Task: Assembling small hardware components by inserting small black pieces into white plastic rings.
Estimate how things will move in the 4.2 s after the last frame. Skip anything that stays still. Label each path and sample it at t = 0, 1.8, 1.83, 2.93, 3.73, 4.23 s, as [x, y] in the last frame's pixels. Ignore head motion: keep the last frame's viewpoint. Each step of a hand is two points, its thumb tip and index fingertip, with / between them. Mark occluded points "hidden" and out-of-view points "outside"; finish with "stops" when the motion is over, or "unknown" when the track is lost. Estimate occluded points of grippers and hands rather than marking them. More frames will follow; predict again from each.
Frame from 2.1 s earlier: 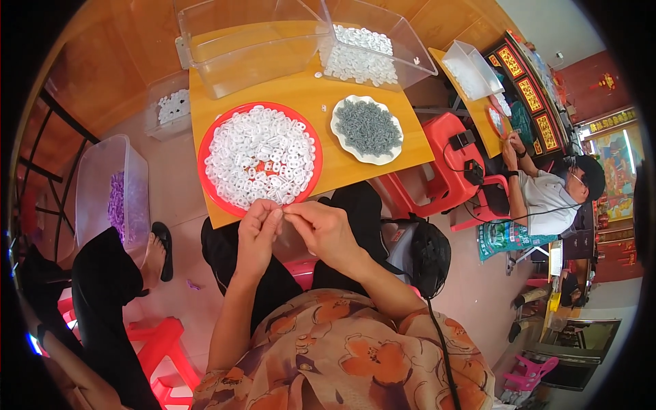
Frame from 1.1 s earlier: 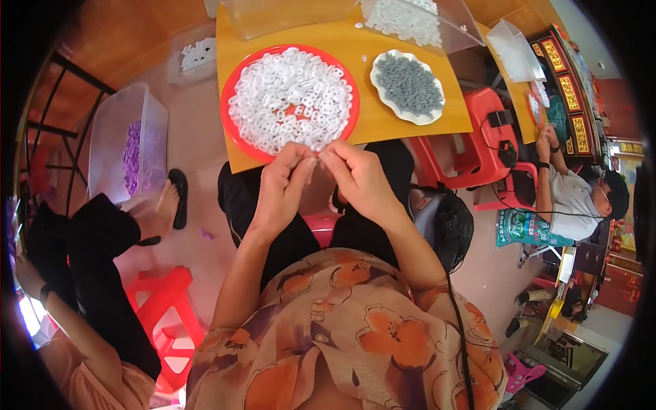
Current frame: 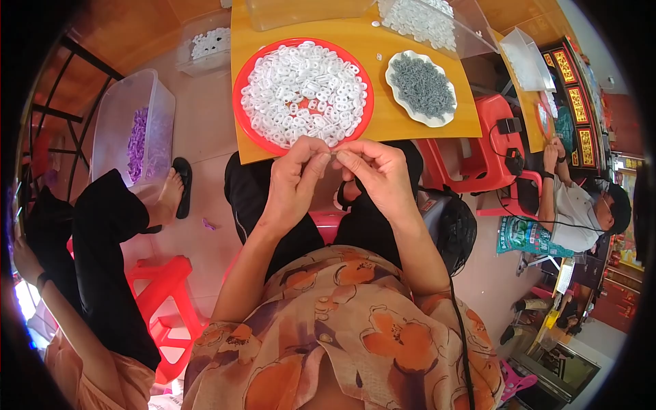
small white plastic ring base: [332, 154] [315, 147] [315, 147] [305, 148] [309, 151] [312, 151]
left hand: [324, 163]/[325, 166] [309, 151]/[310, 153] [309, 151]/[310, 153] [298, 149]/[309, 147] [303, 152]/[302, 137] [306, 154]/[304, 138]
right hand: [342, 164]/[335, 160] [323, 161]/[320, 159] [321, 161]/[318, 160] [329, 153]/[326, 151] [322, 159]/[322, 156] [324, 160]/[322, 157]

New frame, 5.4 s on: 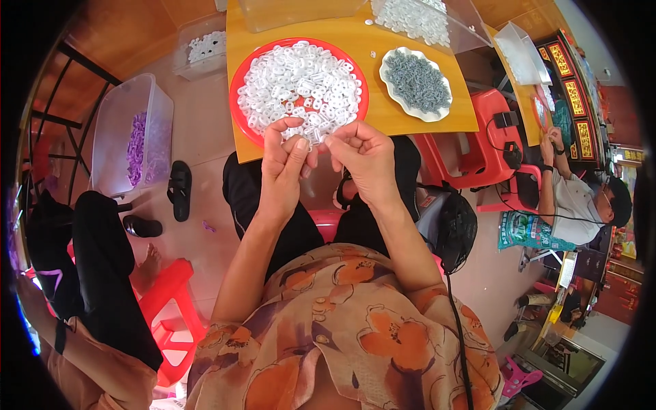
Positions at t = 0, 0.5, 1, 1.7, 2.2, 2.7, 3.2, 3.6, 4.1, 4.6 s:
right hand: [329, 147]/[329, 145] [325, 156]/[319, 145] [325, 156]/[322, 138] [326, 155]/[338, 143] [323, 156]/[322, 158] [323, 156]/[324, 151] [324, 142]/[321, 137] [320, 101]/[325, 94] [316, 101]/[320, 97] [316, 121]/[308, 116]

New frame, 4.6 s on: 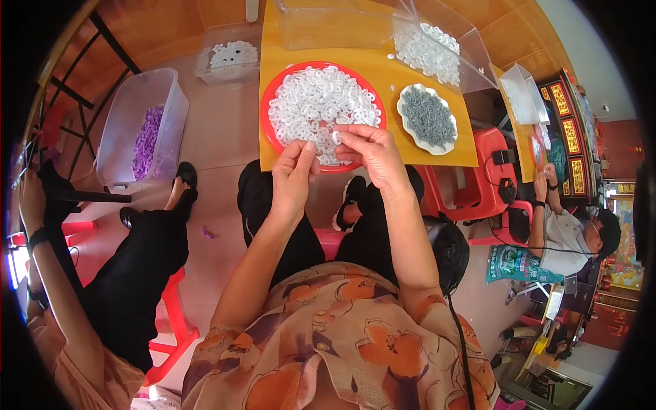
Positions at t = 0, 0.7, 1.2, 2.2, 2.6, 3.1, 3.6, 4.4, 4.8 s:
small white plastic ring base: hidden hidden [324, 157] [344, 170] [343, 164] [346, 173] [339, 165] [350, 200] hidden
small white plastic ring cap: [336, 136] [329, 144] [327, 150] [345, 168] [343, 162] [347, 171] [339, 164] [351, 199] hidden
left hand: [312, 152]/[319, 163] [313, 153]/[319, 163] [318, 160]/[321, 172] [337, 178]/[354, 168] [340, 177]/[350, 165] [342, 183]/[356, 171] [332, 172]/[347, 166] [341, 174]/[351, 156] [326, 164]/[334, 161]
right hand: [344, 144]/[337, 138] [338, 151]/[330, 145] [333, 164]/[328, 150] [357, 175]/[369, 168] [352, 173]/[370, 172] [354, 181]/[381, 178] [358, 171]/[361, 170] [359, 201]/[358, 215] [417, 122]/[409, 124]

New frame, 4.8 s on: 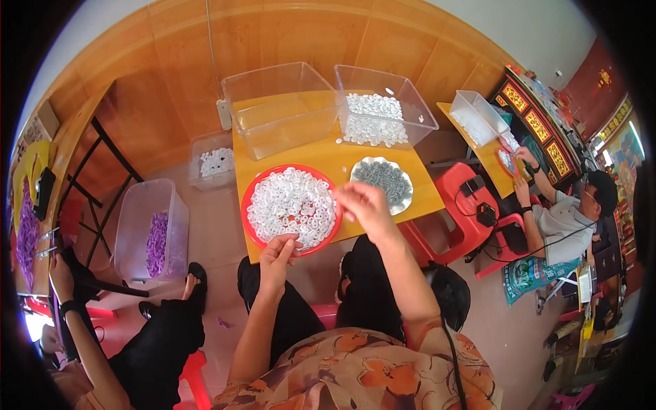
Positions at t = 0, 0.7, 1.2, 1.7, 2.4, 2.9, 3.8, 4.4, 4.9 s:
white scalloped dish of dark grey pieces: [382, 183] [382, 183] [382, 183] [382, 183] [382, 183] [383, 186] [374, 196] stops
right hand: [338, 202]/[334, 206] [323, 217]/[322, 215] [298, 224]/[303, 224] [307, 244]/[304, 244] [371, 212]/[374, 210] [391, 213]/[387, 223] [385, 204]/[386, 201] [378, 201]/[379, 200] [378, 202]/[379, 201]

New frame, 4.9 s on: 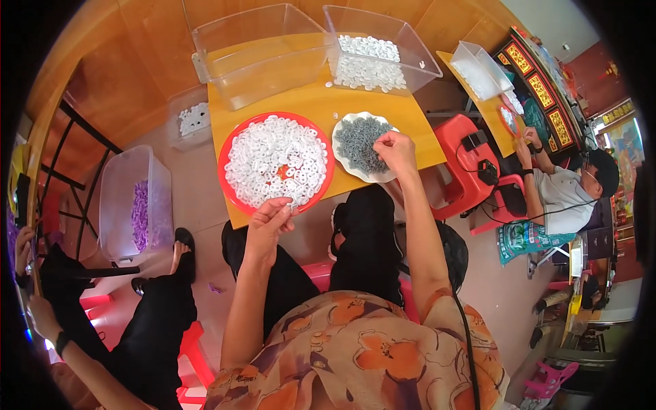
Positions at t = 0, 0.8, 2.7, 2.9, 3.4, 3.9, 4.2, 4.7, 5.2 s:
small white plastic ring: [290, 207] [304, 210] [299, 229] [306, 220] [307, 220] [307, 220] [310, 224] [308, 235] hidden
tiny dark grey insert: hidden [307, 205] [306, 222] [311, 217] [310, 214] [309, 212] [313, 218] hidden hidden
left hand: [286, 216]/[289, 210] [299, 219]/[303, 213] [297, 229]/[302, 230] [305, 228]/[307, 228] [300, 222]/[300, 219] [305, 223]/[305, 220] [309, 228]/[308, 226] [312, 230]/[314, 233] [310, 231]/[309, 228]
right hand: [376, 154]/[378, 152] [311, 220]/[318, 216] [314, 232]/[313, 229] [317, 228]/[317, 224] [309, 217]/[315, 218] [313, 219]/[315, 229] [317, 222]/[318, 231] [321, 228]/[323, 231] [323, 220]/[323, 229]

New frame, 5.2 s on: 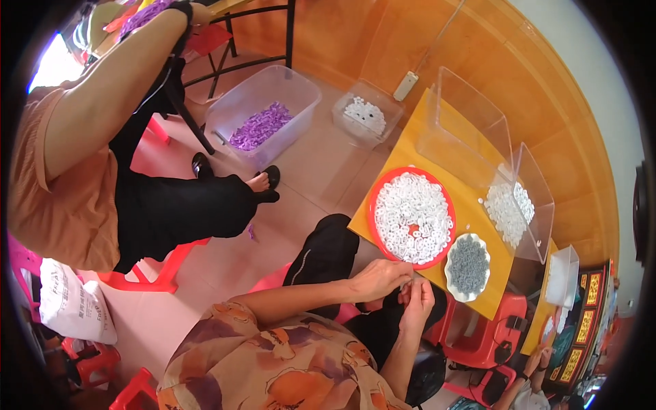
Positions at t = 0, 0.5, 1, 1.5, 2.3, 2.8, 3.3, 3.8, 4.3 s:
small white plastic ring: hidden hidden hidden [396, 285] [406, 295] [406, 301] [406, 283] [408, 284] [410, 286]
left hand: [409, 286]/[408, 284] [409, 291]/[411, 288] [402, 285]/[405, 284] [406, 287]/[404, 289] [407, 299]/[405, 300] [409, 301]/[407, 301] [410, 281]/[407, 290] [406, 282]/[409, 285] [403, 297]/[412, 298]
right hand: [418, 287]/[411, 292] [414, 292]/[406, 296] [411, 290]/[404, 292] [412, 292]/[414, 290] [414, 297]/[408, 301] [414, 303]/[408, 309] [476, 289]/[476, 290] [471, 270]/[473, 270] [475, 269]/[478, 267]

